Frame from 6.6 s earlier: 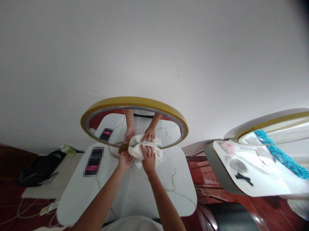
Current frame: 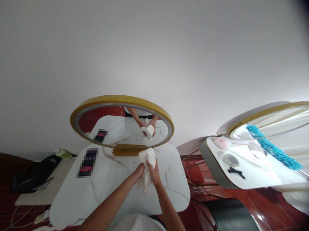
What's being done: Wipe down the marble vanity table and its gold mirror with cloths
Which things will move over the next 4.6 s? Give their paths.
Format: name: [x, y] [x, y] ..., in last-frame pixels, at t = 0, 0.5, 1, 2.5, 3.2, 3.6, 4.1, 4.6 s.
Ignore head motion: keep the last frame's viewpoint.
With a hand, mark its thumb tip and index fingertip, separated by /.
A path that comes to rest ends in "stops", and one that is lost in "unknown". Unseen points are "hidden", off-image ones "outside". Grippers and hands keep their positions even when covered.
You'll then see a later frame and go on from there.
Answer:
white cleaning cloth: [147, 166] [163, 169] [173, 137] [171, 137] [170, 136] [167, 142] [171, 135] [166, 145]
right hand: [149, 163]/[152, 155] [165, 165]/[169, 159] [173, 143]/[173, 131] [167, 139]/[174, 128] [169, 141]/[171, 130] [169, 148]/[170, 135] [167, 141]/[170, 129] [168, 151]/[169, 138]

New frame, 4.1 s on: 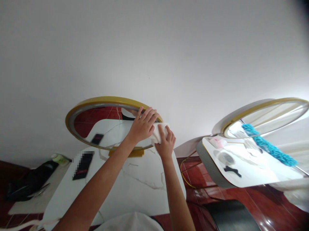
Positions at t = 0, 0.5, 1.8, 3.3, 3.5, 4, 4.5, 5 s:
white cleaning cloth: [161, 133] [157, 144] [106, 154] [108, 154] [113, 157] [113, 156] [108, 154] [138, 163]
left hand: [154, 124]/[159, 115] [153, 124]/[159, 115] [95, 150]/[98, 147] [94, 152]/[96, 147] [94, 152]/[95, 147] [92, 149]/[96, 146] [95, 149]/[98, 146] [117, 156]/[120, 153]
right hand: [158, 139]/[160, 127] [160, 149]/[160, 136] [104, 158]/[94, 150] [106, 156]/[100, 149] [110, 157]/[104, 149] [110, 157]/[104, 149] [106, 155]/[100, 146] [140, 166]/[137, 152]

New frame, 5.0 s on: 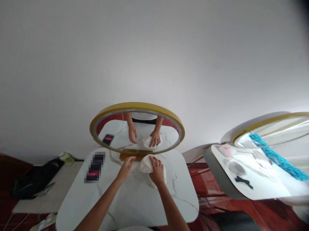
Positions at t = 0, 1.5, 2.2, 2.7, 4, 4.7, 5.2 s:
white cleaning cloth: [153, 168] [175, 153] [180, 150] [177, 151] [172, 160] [159, 193] [146, 199]
left hand: [134, 160]/[136, 157] [186, 139]/[191, 132] [185, 138]/[190, 132] [184, 138]/[190, 132] [186, 139]/[191, 133] [151, 194]/[152, 184] [133, 210]/[137, 195]
right hand: [155, 171]/[152, 156] [178, 157]/[179, 145] [179, 153]/[182, 142] [179, 154]/[181, 143] [178, 166]/[177, 151] [152, 211]/[149, 185] [146, 221]/[143, 193]

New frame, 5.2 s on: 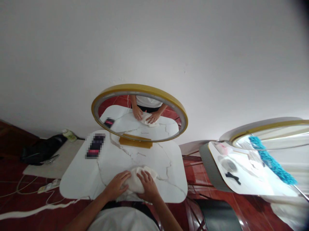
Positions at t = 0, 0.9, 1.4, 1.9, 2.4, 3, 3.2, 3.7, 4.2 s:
white cleaning cloth: [141, 180] [132, 159] [127, 180] [132, 160] [137, 172] [144, 182] [144, 171] [145, 163] [148, 187]
left hand: [128, 187]/[133, 175] [122, 163]/[129, 154] [113, 187]/[121, 173] [122, 164]/[128, 154] [126, 175]/[134, 163] [133, 184]/[141, 176] [134, 172]/[142, 165] [135, 166]/[142, 157] [136, 194]/[144, 181]
right hand: [138, 197]/[138, 174] [128, 167]/[132, 153] [127, 197]/[128, 176] [133, 166]/[133, 155] [137, 180]/[139, 165] [147, 189]/[146, 174] [148, 176]/[147, 164] [149, 167]/[147, 156] [152, 195]/[149, 180]

